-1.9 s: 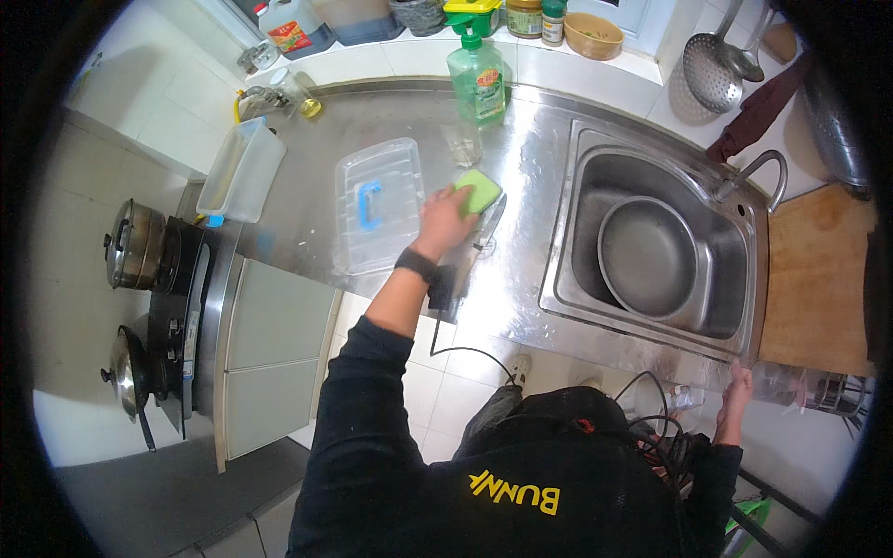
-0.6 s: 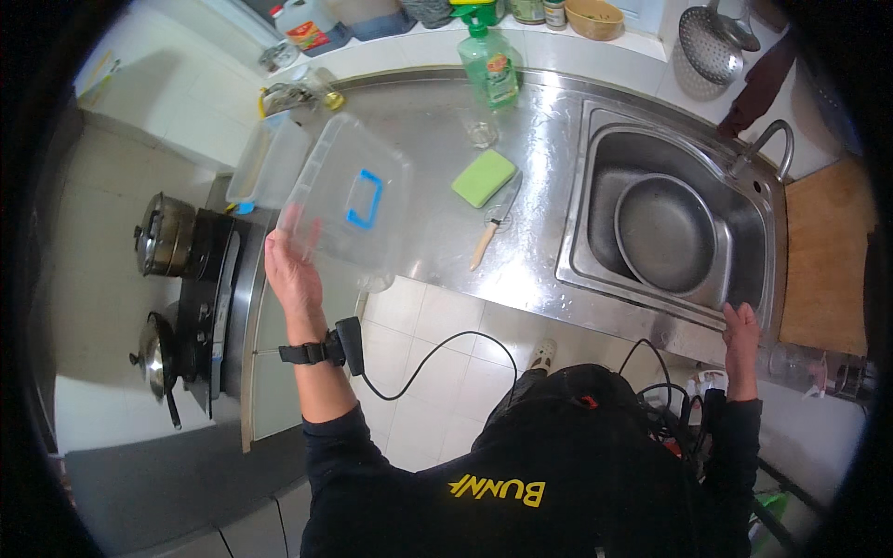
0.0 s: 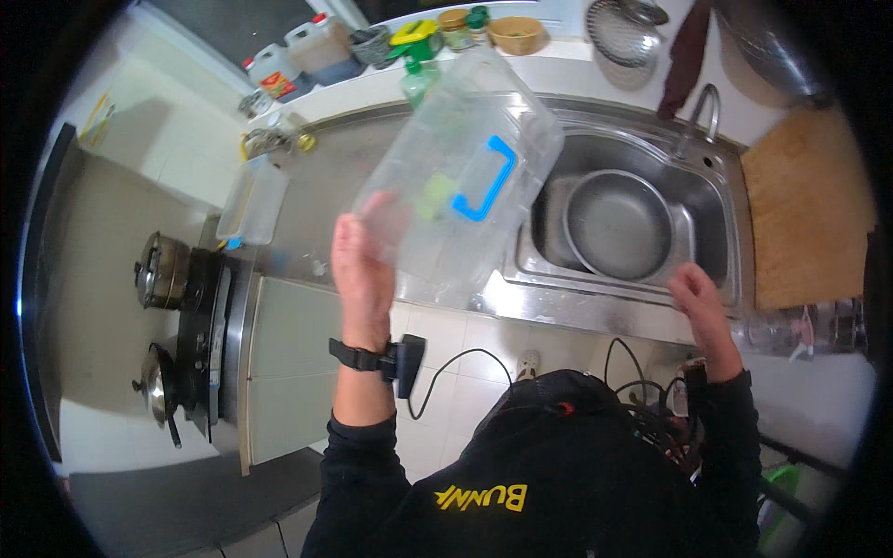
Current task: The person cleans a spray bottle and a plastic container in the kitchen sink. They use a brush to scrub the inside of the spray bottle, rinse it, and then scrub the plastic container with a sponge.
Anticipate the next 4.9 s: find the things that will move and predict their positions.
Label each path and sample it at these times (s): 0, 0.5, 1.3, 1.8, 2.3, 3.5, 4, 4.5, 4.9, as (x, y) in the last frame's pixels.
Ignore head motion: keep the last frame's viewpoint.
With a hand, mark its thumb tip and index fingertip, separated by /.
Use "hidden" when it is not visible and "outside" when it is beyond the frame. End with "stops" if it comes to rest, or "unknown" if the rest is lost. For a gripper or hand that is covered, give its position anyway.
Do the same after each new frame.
clear plastic lid with blue handle: (460, 177) (653, 270) (681, 301) (674, 295) (679, 302) (662, 265) (657, 174) (648, 188) (643, 190)
green and blue sponge: (434, 197) (434, 197) (432, 191) (595, 240) hidden (690, 235) (698, 197) (630, 137) (582, 151)
left hand: (363, 222)/(377, 207) (580, 292)/(579, 267) (432, 208)/(420, 192) (586, 248)/(587, 231) (589, 233)/(595, 231) (669, 241)/(685, 242) (676, 208)/(696, 197) (627, 159)/(635, 138) (585, 171)/(573, 152)
right hand: (670, 279)/(676, 282) (688, 310)/(683, 286) (711, 343)/(712, 331) (710, 329)/(713, 315) (707, 352)/(707, 342) (699, 293)/(698, 278) (716, 203)/(705, 190) stops

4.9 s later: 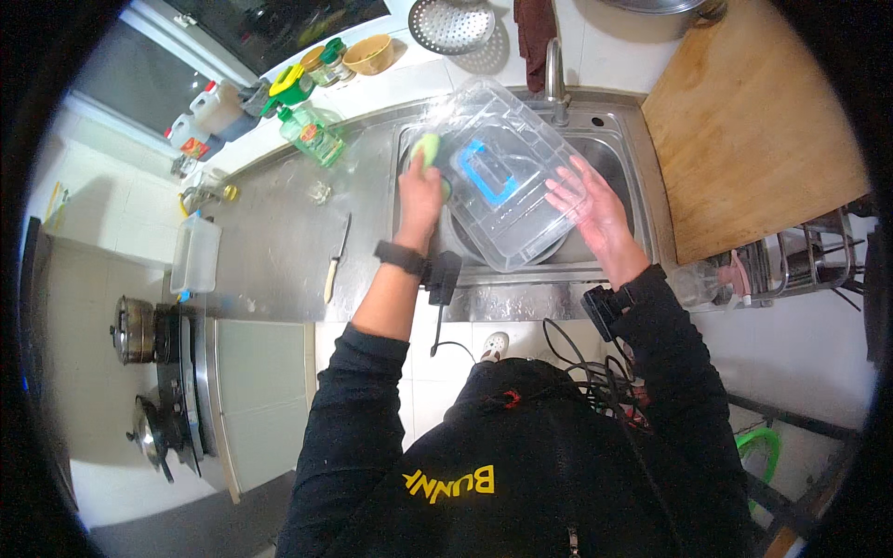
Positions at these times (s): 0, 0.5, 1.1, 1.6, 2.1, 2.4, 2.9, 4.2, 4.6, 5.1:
clear plastic lid with blue handle: (500, 173) (476, 179) (476, 148) (474, 119) (444, 139) (446, 123) (471, 115) (483, 92) (451, 61) (481, 88)
green and blue sponge: (426, 153) (405, 181) (423, 169) (473, 165) (446, 111) (492, 124) (416, 122) (453, 157) (447, 152) (430, 144)
left hand: (436, 171)/(427, 155) (438, 192)/(390, 180) (429, 188)/(419, 167) (460, 191)/(465, 160) (439, 139)/(432, 104) (473, 150)/(483, 106) (429, 151)/(425, 110) (435, 167)/(444, 150) (438, 166)/(442, 148) (429, 156)/(412, 133)
right hand: (584, 165)/(569, 157) (551, 148)/(541, 141) (506, 198)/(499, 168) (506, 192)/(494, 147) (500, 211)/(476, 156) (496, 205)/(497, 133) (516, 188)/(525, 117) (527, 138)/(540, 94) (530, 149)/(518, 88) (520, 104)/(521, 96)

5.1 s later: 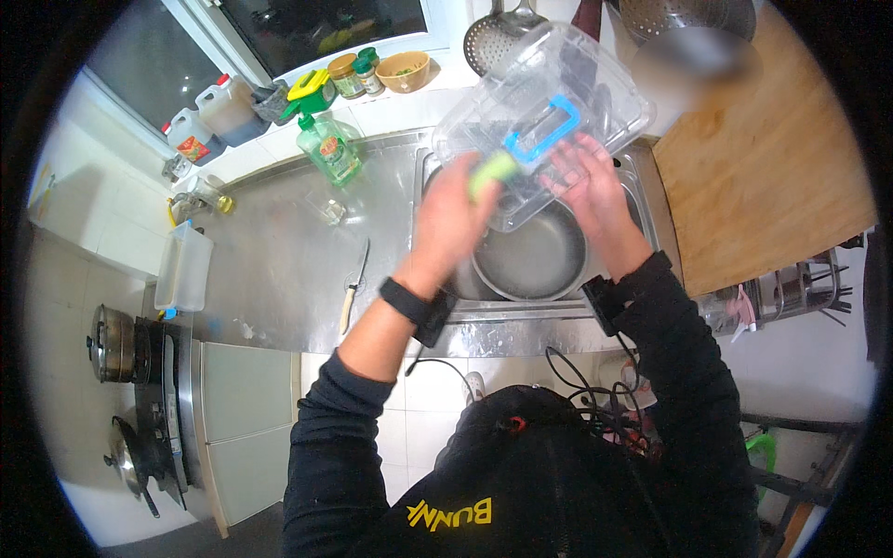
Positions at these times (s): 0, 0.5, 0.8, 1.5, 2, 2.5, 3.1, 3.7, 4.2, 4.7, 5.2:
clear plastic lid with blue handle: (541, 126) (542, 98) (547, 90) (480, 176) (490, 183) (484, 182) (501, 172) (523, 168) (531, 176) (529, 174) (543, 169)
green and blue sponge: (491, 176) (490, 186) (449, 142) (432, 198) (440, 216) (438, 248) (433, 235) (497, 216) (476, 204) (528, 244) (482, 198)
left hand: (492, 188)/(471, 162) (488, 206)/(500, 193) (457, 160)/(455, 144) (413, 185)/(425, 178) (413, 213)/(432, 206) (412, 238)/(421, 234) (432, 251)/(435, 233) (476, 217)/(496, 200) (469, 202)/(482, 187) (492, 222)/(503, 211) (464, 207)/(482, 187)
right hand: (580, 147)/(577, 138) (578, 125)/(576, 118) (581, 118)/(581, 109) (539, 187)/(508, 179) (538, 184)/(525, 162) (523, 195)/(518, 161) (536, 187)/(534, 150) (548, 182)/(549, 154) (552, 199)/(547, 163) (552, 194)/(547, 162) (562, 196)/(560, 164)

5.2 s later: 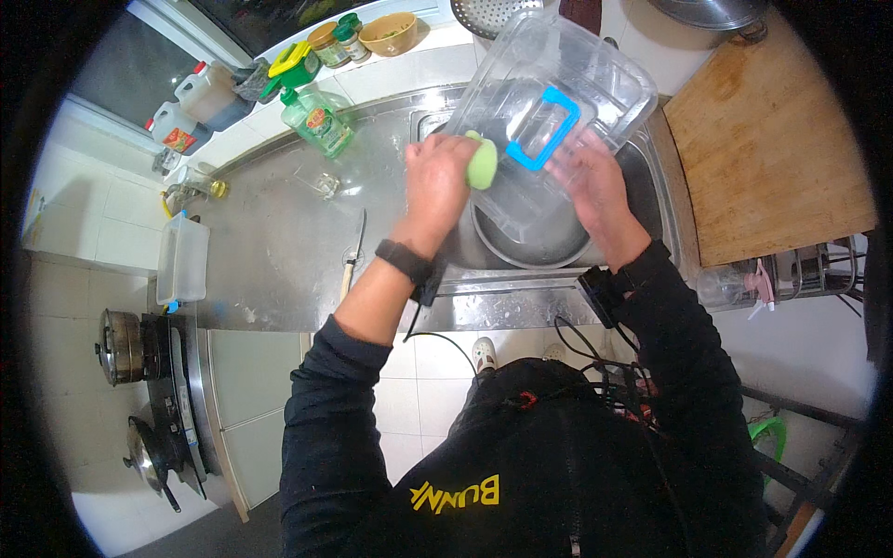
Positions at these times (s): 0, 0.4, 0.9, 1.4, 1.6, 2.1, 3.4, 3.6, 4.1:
clear plastic lid with blue handle: (547, 128) (561, 106) (558, 97) (560, 92) (559, 98) (568, 98) (541, 129) (556, 120) (550, 122)
green and blue sponge: (480, 162) (481, 170) (520, 205) (455, 126) (452, 90) (514, 123) (561, 156) (515, 173) (460, 161)
left hand: (461, 172)/(480, 150) (478, 179)/(496, 160) (496, 198)/(515, 185) (445, 132)/(450, 111) (455, 102)/(445, 74) (495, 127)/(503, 104) (535, 146)/(546, 120) (523, 179)/(537, 148) (449, 147)/(467, 133)
right hand: (568, 157)/(565, 122) (583, 146)/(577, 108) (579, 139)/(574, 103) (583, 139)/(575, 96) (583, 136)/(580, 98) (579, 145)/(581, 105) (566, 159)/(557, 118) (582, 148)/(574, 104) (583, 150)/(574, 103)

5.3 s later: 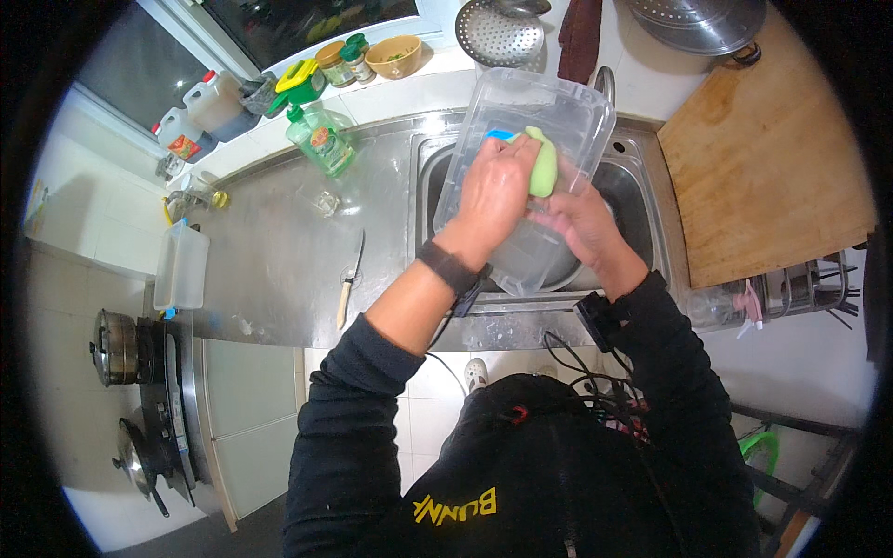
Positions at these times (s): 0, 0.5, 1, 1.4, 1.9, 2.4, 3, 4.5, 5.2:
clear plastic lid with blue handle: (526, 176) (534, 154) (533, 150) (545, 146) (556, 146) (552, 132) (550, 141) (537, 165) (536, 172)
green and blue sponge: (541, 163) (538, 155) (538, 170) (498, 161) (497, 177) (539, 168) (533, 188) (541, 200) (579, 143)
left hand: (524, 195)/(541, 151) (523, 167)/(534, 145) (531, 185)/(541, 166) (484, 159)/(497, 147) (497, 196)/(475, 169) (535, 159)/(533, 141) (527, 175)/(528, 162) (520, 219)/(535, 203) (551, 157)/(573, 146)
right hand: (547, 202)/(543, 147) (548, 193)/(550, 135) (551, 190)/(560, 133) (560, 185)/(570, 129) (572, 174)/(585, 131) (548, 193)/(565, 125) (551, 201)/(568, 136) (556, 206)/(566, 145) (543, 215)/(554, 151)

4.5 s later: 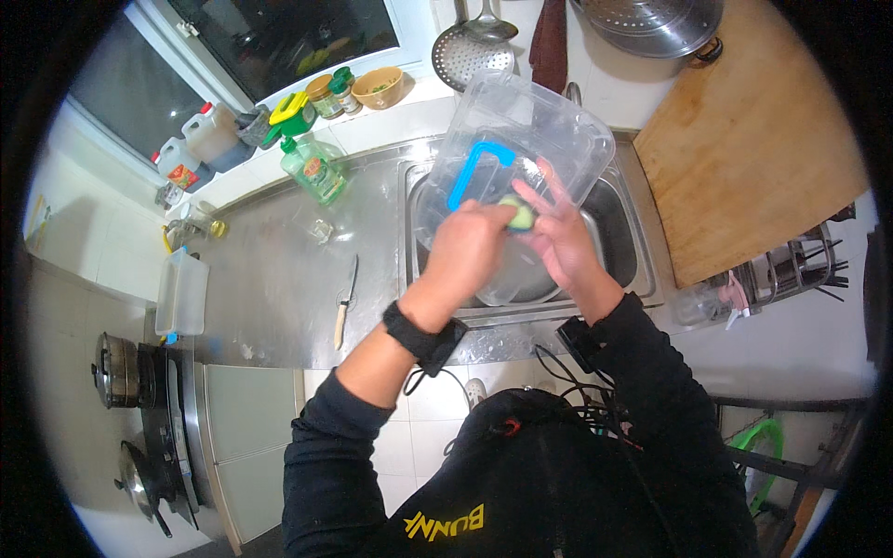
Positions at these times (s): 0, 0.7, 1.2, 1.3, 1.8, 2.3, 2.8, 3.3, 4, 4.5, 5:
clear plastic lid with blue handle: (511, 181) (511, 188) (480, 205) (474, 208) (472, 215) (476, 211) (487, 189) (516, 163) (487, 199) (492, 178) (504, 175)
green and blue sponge: (516, 213) (545, 156) (403, 191) (396, 191) (388, 202) (522, 163) (540, 166) (405, 186) (419, 180) (551, 174) (519, 157)
left hand: (498, 233)/(511, 217) (520, 172)/(540, 160) (403, 170)/(412, 149) (397, 168)/(407, 149) (393, 174)/(399, 153) (506, 183)/(522, 168) (515, 185)/(537, 171) (405, 147)/(382, 133) (428, 153)/(412, 119) (547, 211)/(571, 175) (522, 139)/(507, 127)
right hand: (530, 217)/(538, 161) (520, 227)/(527, 167) (517, 228)/(505, 165) (517, 217)/(509, 165) (529, 192)/(517, 141) (510, 200)/(506, 142) (535, 193)/(528, 132) (584, 176)/(586, 127) (547, 205)/(529, 157) (559, 206)/(557, 137) (540, 209)/(544, 146)

